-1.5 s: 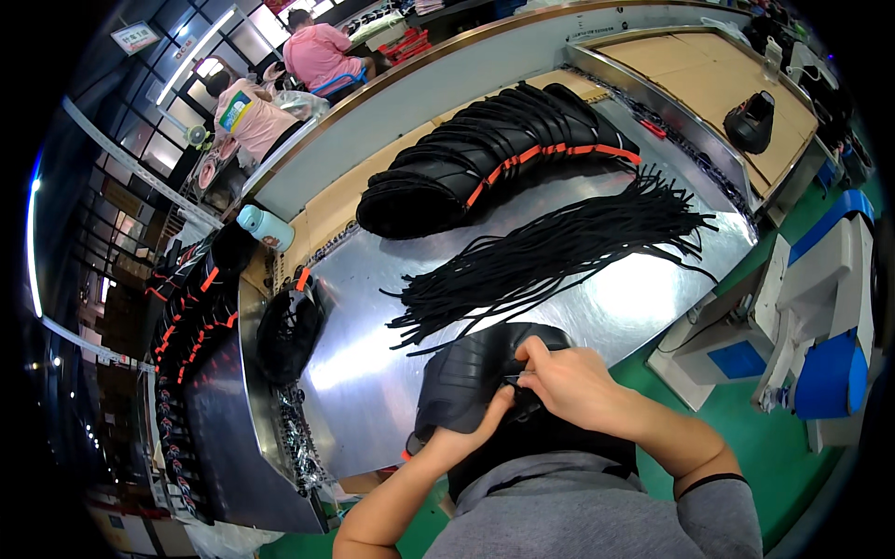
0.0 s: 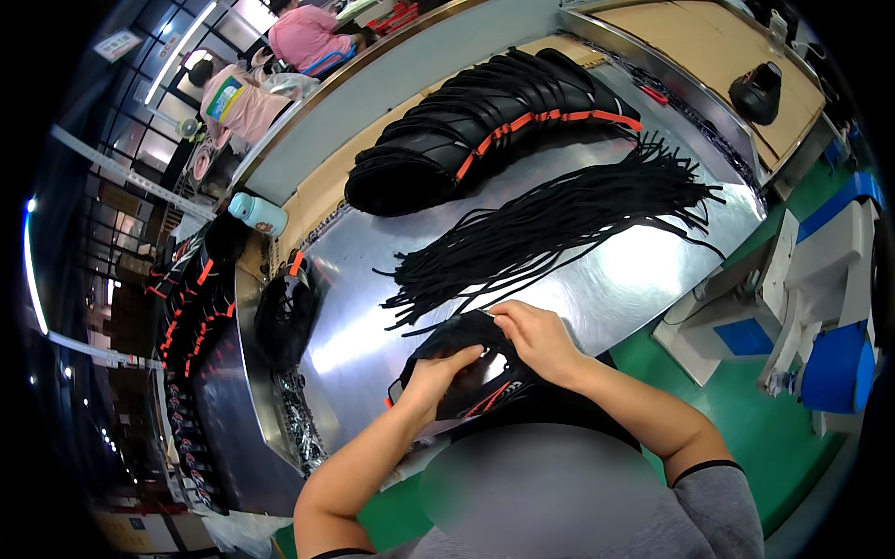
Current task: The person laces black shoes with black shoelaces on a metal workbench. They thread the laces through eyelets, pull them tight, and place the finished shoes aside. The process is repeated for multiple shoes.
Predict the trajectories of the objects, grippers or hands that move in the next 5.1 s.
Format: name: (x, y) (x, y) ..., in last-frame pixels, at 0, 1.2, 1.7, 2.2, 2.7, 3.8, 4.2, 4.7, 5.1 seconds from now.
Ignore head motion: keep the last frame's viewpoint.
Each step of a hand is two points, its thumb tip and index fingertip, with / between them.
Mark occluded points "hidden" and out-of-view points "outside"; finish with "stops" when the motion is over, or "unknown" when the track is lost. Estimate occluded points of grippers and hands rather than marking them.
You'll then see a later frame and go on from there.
black shoe upper with orange heel tab: (461, 363) (469, 375) (474, 362) (479, 359) (482, 363) (484, 378) (472, 384) (482, 377) (483, 370)
black shoelace: (489, 352) (445, 375) (485, 363) (486, 359) (488, 366) (499, 345) (504, 386) (505, 396) (502, 395)
small lacing hook tool: hidden hidden (529, 360) (507, 386) hidden (535, 280) (503, 351) (503, 385) (504, 385)
left hand: (482, 346)/(477, 351) (385, 410)/(375, 402) (485, 396)/(474, 399) (487, 389)/(466, 380) (493, 397)/(489, 388) (486, 420)/(486, 413) (485, 387)/(461, 368) (489, 393)/(467, 381) (487, 391)/(474, 381)
right hand: (498, 322)/(495, 313) (495, 311)/(496, 304) (519, 365)/(517, 350) (511, 391)/(518, 383) (500, 390)/(507, 378) (508, 315)/(494, 300) (484, 369)/(485, 366) (512, 390)/(524, 375) (503, 390)/(513, 368)

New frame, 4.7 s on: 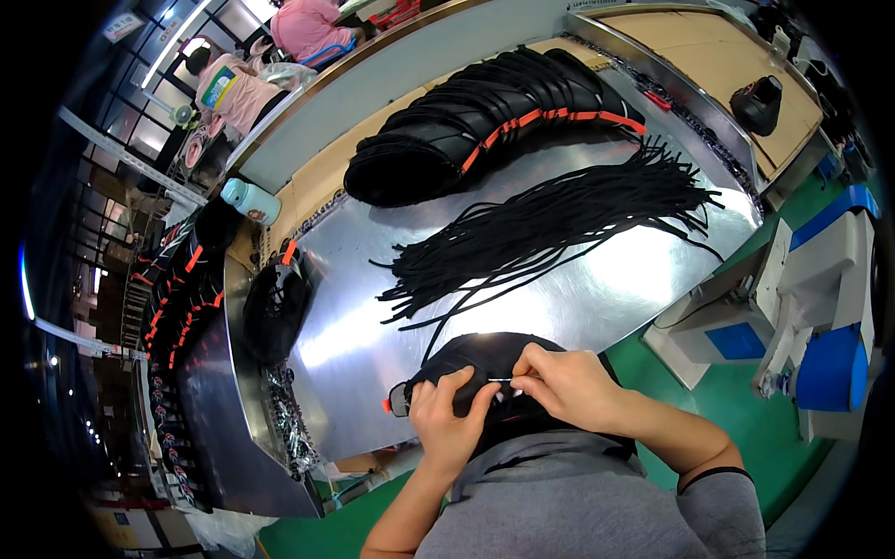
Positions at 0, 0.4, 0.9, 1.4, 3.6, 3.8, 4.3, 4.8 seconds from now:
black shoe upper with orange heel tab: (482, 372) (484, 365) (477, 356) (487, 349) (457, 303) (451, 299) (476, 343) (475, 338)
black shoelace: (506, 391) (503, 390) (498, 362) (479, 355) (499, 362) (495, 361) (512, 321) (514, 309)
small lacing hook tool: (506, 380) (505, 380) hidden hidden hidden (532, 407) (535, 322) (533, 313)
left hand: (489, 389)/(467, 375) (488, 387)/(475, 376) (459, 359)/(440, 334) (440, 388)/(436, 350) (471, 357)/(468, 351) (465, 350)/(461, 342) (486, 359)/(485, 347) (504, 362)/(485, 355)
right hand: (515, 385)/(527, 369) (504, 386)/(515, 363) (515, 351)/(511, 341) (529, 319)/(534, 312) (518, 395)/(492, 410) (511, 429)/(496, 437) (511, 327)/(508, 316) (508, 312)/(514, 296)

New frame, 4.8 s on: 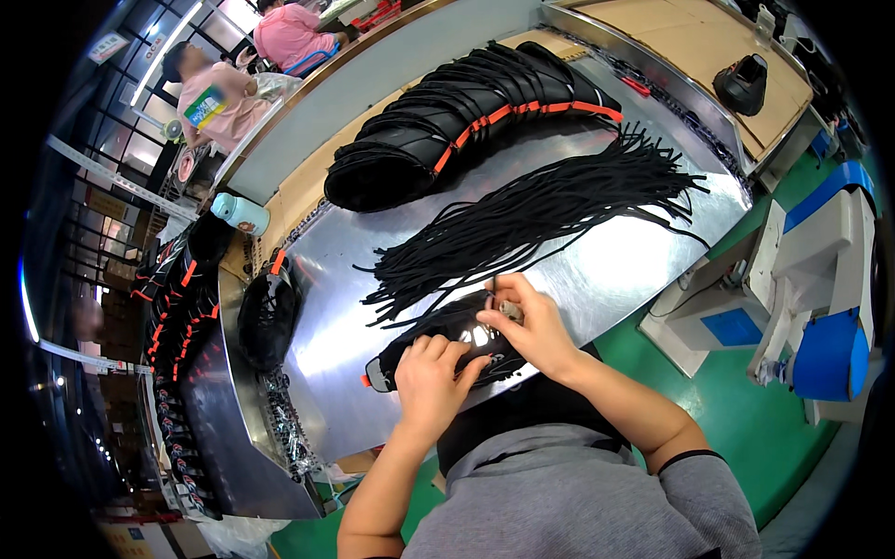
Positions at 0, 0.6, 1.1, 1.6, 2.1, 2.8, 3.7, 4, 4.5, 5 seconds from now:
black shoe upper with orange heel tab: (454, 338) (461, 336) (459, 345) (455, 342) (452, 340) (481, 352) (467, 361) (471, 358) (468, 356) (465, 349)
black shoelace: (491, 307) (489, 332) (489, 342) (466, 367) (475, 344) (530, 325) (502, 372) (505, 375) (492, 362) (480, 349)
small lacing hook tool: (510, 310) (503, 357) hidden hidden hidden hidden (504, 346) (502, 356) hidden hidden
left hand: (486, 361)/(467, 353) (490, 362)/(468, 357) (486, 378)/(479, 372) (470, 385)/(475, 376) (474, 371)/(474, 362) (486, 383)/(484, 363) (490, 360)/(454, 339) (490, 364)/(454, 341) (464, 351)/(456, 338) (452, 341)/(420, 313)
right hand: (485, 311)/(491, 295) (513, 360)/(523, 351) (496, 366)/(508, 354) (502, 371)/(494, 363) (499, 359)/(496, 351) (592, 278)/(588, 264) (511, 359)/(513, 343) (513, 362)/(520, 347) (496, 365)/(472, 322) (508, 308)/(509, 304)

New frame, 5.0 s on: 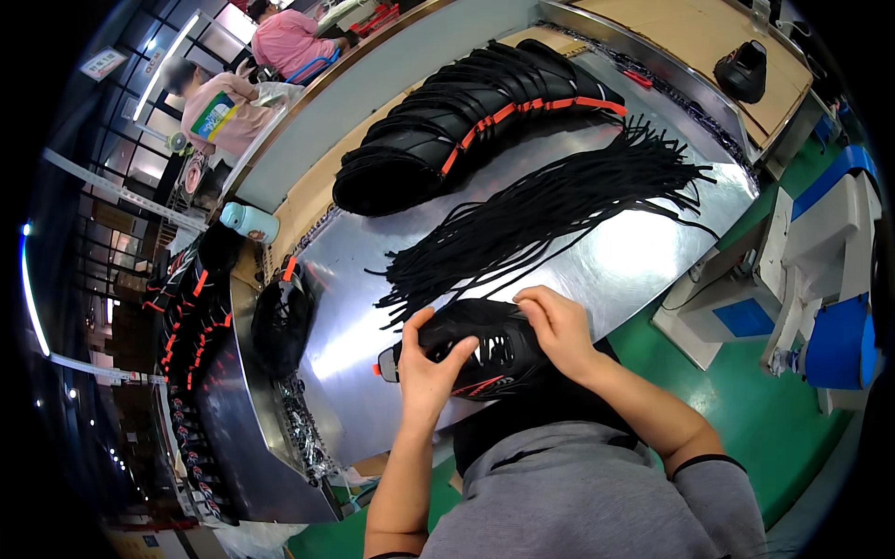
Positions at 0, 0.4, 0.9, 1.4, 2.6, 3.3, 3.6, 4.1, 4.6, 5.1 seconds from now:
black shoe upper with orange heel tab: (478, 349) (475, 350) (472, 346) (476, 323) (475, 328) (481, 333) (488, 354) (480, 364) (472, 367) (414, 312)
black shoelace: (494, 349) (486, 351) (473, 346) (488, 319) (488, 326) (494, 337) (496, 345) (493, 356) (489, 358) hidden
small lacing hook tool: hidden hidden hidden (527, 367) (504, 353) hidden hidden hidden hidden hidden
left hand: (465, 342)/(432, 315) (469, 356)/(434, 306) (466, 343)/(455, 315) (448, 321)/(440, 301) (481, 350)/(466, 340) (487, 373)/(482, 357) (463, 362)/(480, 369) (431, 397)/(431, 393) (429, 441)/(418, 431) (455, 353)/(444, 334)
right hand: (520, 307)/(520, 304) (515, 316)/(516, 307) (483, 337)/(479, 330) (507, 383)/(496, 371) (507, 356)/(515, 350) (512, 356)/(519, 349) (501, 292)/(496, 282) (490, 307)/(490, 293) (495, 309)/(493, 294) (524, 265)/(521, 262)

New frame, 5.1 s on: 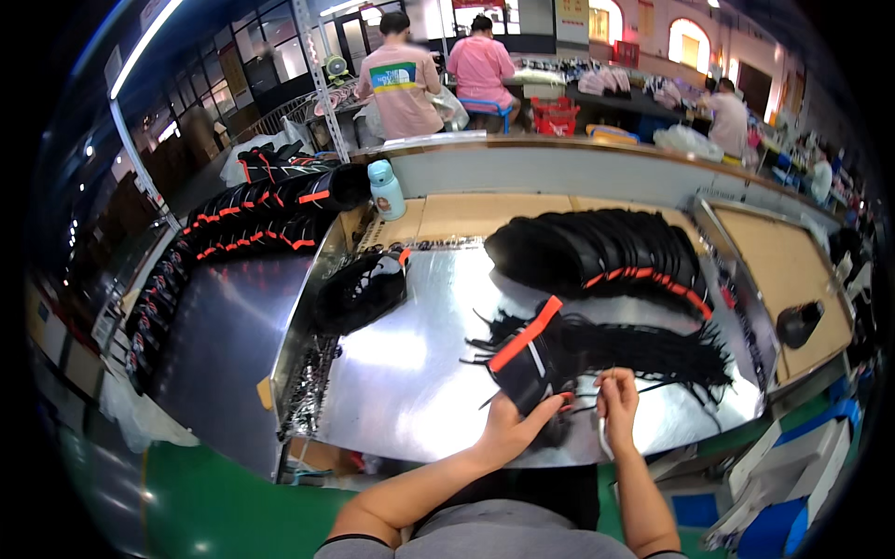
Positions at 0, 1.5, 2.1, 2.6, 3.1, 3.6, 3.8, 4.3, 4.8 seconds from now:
black shoe upper with orange heel tab: (538, 366) (402, 256) stops
black shoe upper with orange heel tab: hidden (496, 272) (469, 418) (503, 354) (489, 397) (504, 392) (506, 399) (498, 407) (490, 423)
black shoelace: hidden (569, 419) (545, 411) (557, 365) (535, 377) (525, 413) (530, 417) (529, 429) (526, 414)
small lacing hook tool: hidden hidden (549, 431) (559, 369) (545, 402) (545, 429) (547, 436) (549, 423) (546, 421)
left hand: (555, 411)/(550, 394) (463, 257)/(459, 244) (460, 427)/(461, 417) (504, 352)/(503, 334) (483, 352)/(498, 387) (505, 398)/(514, 391) (514, 403)/(519, 398) (523, 418)/(522, 404) (530, 421)/(544, 388)
right hand: (606, 381)/(604, 378) (580, 402)/(571, 388) (538, 433)/(534, 435) (547, 368)/(548, 370) (532, 397)/(530, 399) (525, 429)/(527, 435) (529, 437)/(534, 438) (548, 428)/(554, 417) (529, 425)/(541, 409)

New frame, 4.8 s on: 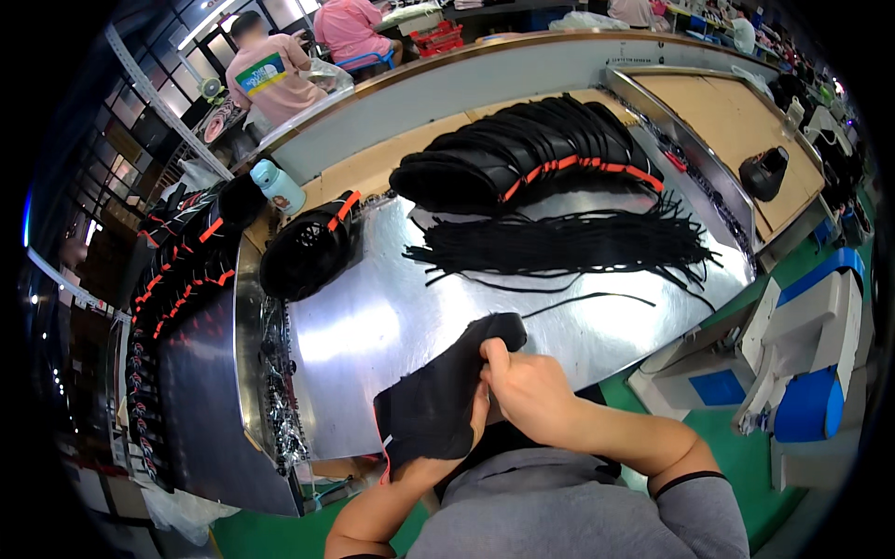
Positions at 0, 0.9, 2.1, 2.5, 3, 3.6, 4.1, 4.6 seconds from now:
black shoe upper with orange heel tab: (441, 394) (444, 338) (469, 368) (469, 366) (470, 359) (473, 365) (461, 357) (464, 364)
black shoelace: (482, 366) (470, 339) (496, 327) (484, 328) (478, 325) (480, 328) (485, 404) (482, 373)
small lacing hook tool: (505, 368) (504, 360) (508, 330) hidden hidden hidden (543, 323) (545, 335)
left hand: (483, 378)/(481, 338) (461, 375)/(461, 355) (487, 361)/(478, 357) (484, 348)/(466, 355) (481, 343)/(463, 352) (478, 379)/(482, 363) (477, 384)/(474, 371) (479, 357)/(475, 355)
right hand: (488, 378)/(493, 358) (481, 360)/(492, 359) (487, 332)/(488, 323) (512, 347)/(515, 345) (502, 368)/(509, 360) (498, 381)/(504, 358) (509, 350)/(532, 324) (516, 345)/(530, 339)

